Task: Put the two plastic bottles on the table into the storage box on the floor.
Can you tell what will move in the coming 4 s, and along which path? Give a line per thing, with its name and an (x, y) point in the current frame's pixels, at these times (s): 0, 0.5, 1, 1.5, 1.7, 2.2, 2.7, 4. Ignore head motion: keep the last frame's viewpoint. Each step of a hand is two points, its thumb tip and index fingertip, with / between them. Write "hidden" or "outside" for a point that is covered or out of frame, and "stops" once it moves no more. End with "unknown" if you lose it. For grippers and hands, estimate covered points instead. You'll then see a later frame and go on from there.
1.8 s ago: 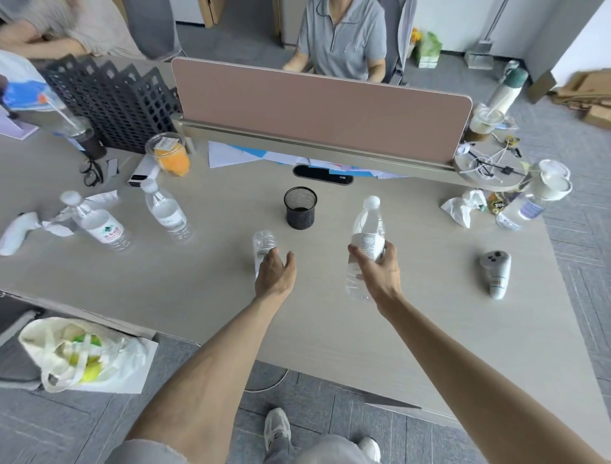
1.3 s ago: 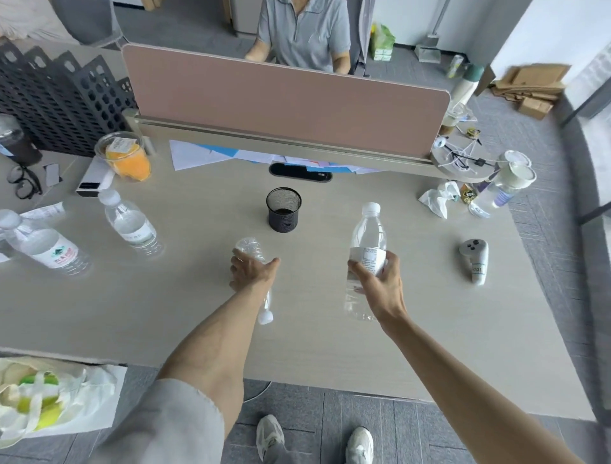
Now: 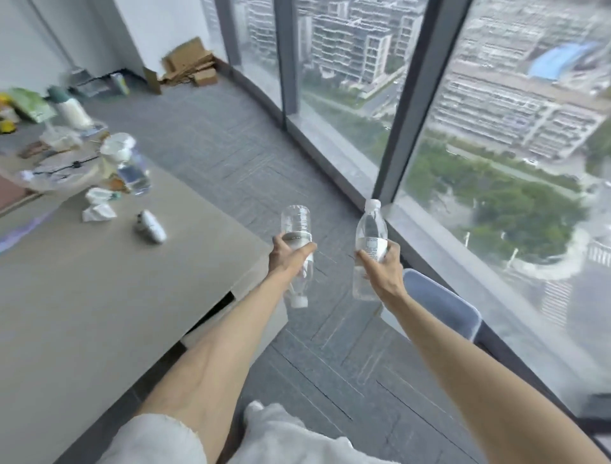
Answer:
clear water bottle with red and white label: (369, 250) (502, 269) (497, 281) (464, 306) (455, 312) (444, 306) (444, 306) hidden
clear ribbed water bottle with white label: (297, 254) (424, 252) (441, 256) (426, 289) (423, 296) (418, 297) (431, 297) (471, 267)
left hand: (316, 241)/(292, 236) (444, 247)/(422, 239) (460, 253)/(441, 246) (440, 289)/(424, 280) (436, 297)/(422, 287) (428, 299)/(417, 287) (441, 300)/(431, 285) (470, 248)/(460, 251)
right hand: (356, 250)/(376, 244) (489, 264)/(511, 271) (489, 274)/(505, 284) (458, 302)/(469, 306) (448, 308)/(459, 313) (445, 310)/(460, 317) (457, 318)/(464, 321) (501, 253)/(498, 253)

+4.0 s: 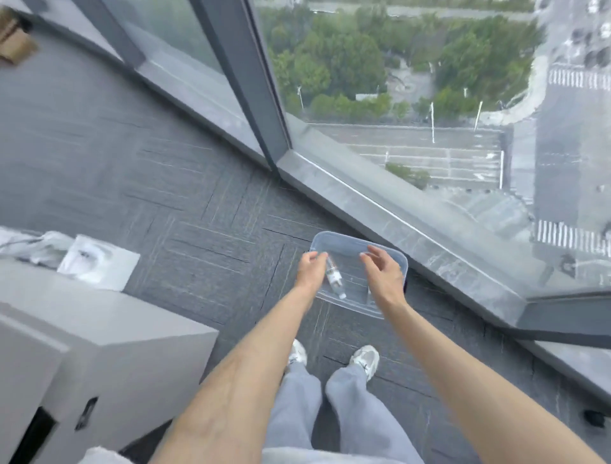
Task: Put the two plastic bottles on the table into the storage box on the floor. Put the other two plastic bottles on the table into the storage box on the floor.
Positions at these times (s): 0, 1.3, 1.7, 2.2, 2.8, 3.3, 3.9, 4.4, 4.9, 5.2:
left hand: (325, 255)/(321, 254) outside outside outside outside outside outside outside outside outside
right hand: (361, 255)/(364, 247) outside outside outside outside outside outside outside outside outside

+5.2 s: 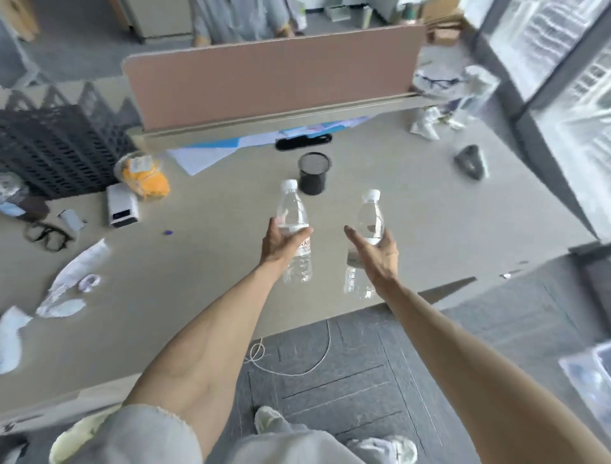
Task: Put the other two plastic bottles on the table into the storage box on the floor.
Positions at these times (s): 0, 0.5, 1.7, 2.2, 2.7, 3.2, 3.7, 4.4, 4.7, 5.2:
clear water bottle with white cap: (365, 245) outside outside outside outside outside stops
clear water bottle with red and white label: (294, 232) (548, 273) outside outside outside outside outside outside stops
left hand: (312, 227)/(289, 221) outside/(561, 255) outside outside outside outside outside outside outside outside
right hand: (350, 229)/(365, 231) outside outside outside outside outside outside outside outside outside

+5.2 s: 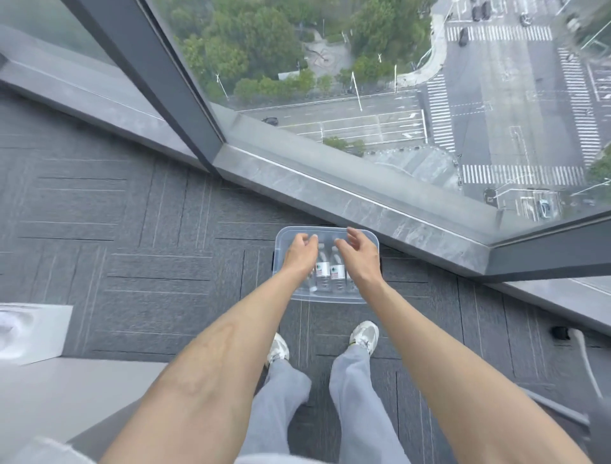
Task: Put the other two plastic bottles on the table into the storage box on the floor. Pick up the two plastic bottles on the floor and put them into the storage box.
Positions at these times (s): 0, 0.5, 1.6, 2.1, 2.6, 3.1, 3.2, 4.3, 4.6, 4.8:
left hand: (313, 236)/(309, 238) (214, 248)/(226, 243) outside unknown
right hand: (336, 240)/(345, 229) (316, 216)/(319, 200) unknown

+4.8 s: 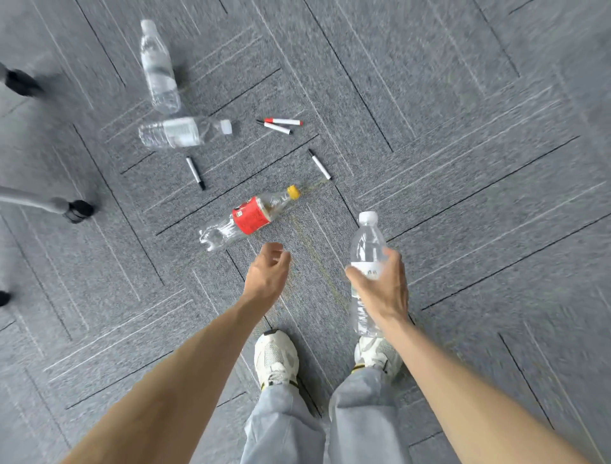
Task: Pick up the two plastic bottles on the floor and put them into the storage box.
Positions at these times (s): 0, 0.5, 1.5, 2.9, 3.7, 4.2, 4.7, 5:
clear water bottle with plain white label: (368, 274) (358, 244) hidden hidden hidden hidden outside outside
cola bottle with red label and yellow cap: (248, 218) (251, 219) (343, 114) hidden hidden hidden outside outside
left hand: (287, 250)/(284, 247) (274, 237)/(244, 196) unknown
right hand: (345, 270)/(376, 251) (337, 241)/(365, 219) unknown

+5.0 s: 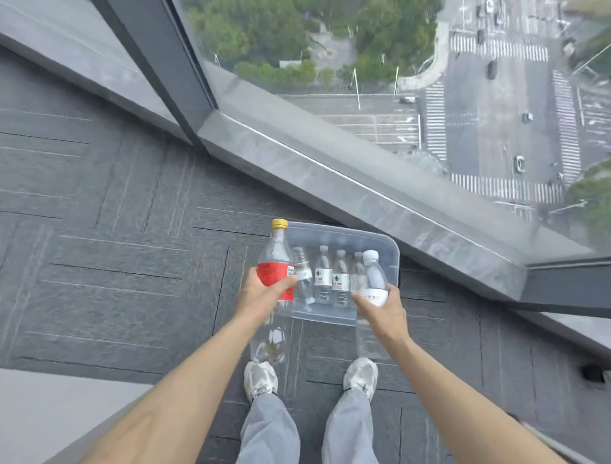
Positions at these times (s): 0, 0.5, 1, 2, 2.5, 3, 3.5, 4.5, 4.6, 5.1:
clear water bottle with plain white label: (372, 304) (365, 266) (365, 266) (365, 266) hidden hidden hidden hidden hidden hidden
cola bottle with red label and yellow cap: (274, 290) (297, 289) (328, 285) (372, 277) (372, 277) (372, 277) hidden hidden hidden hidden
left hand: (298, 276)/(275, 272) (317, 280)/(301, 274) (353, 274)/(327, 269) (369, 277)/(356, 269) (393, 263)/(385, 256) (608, 265)/(601, 266) outside unknown
right hand: (351, 291)/(380, 284) (363, 276)/(390, 267) (393, 304)/(400, 295) (422, 304)/(422, 299) (468, 277)/(465, 269) outside unknown

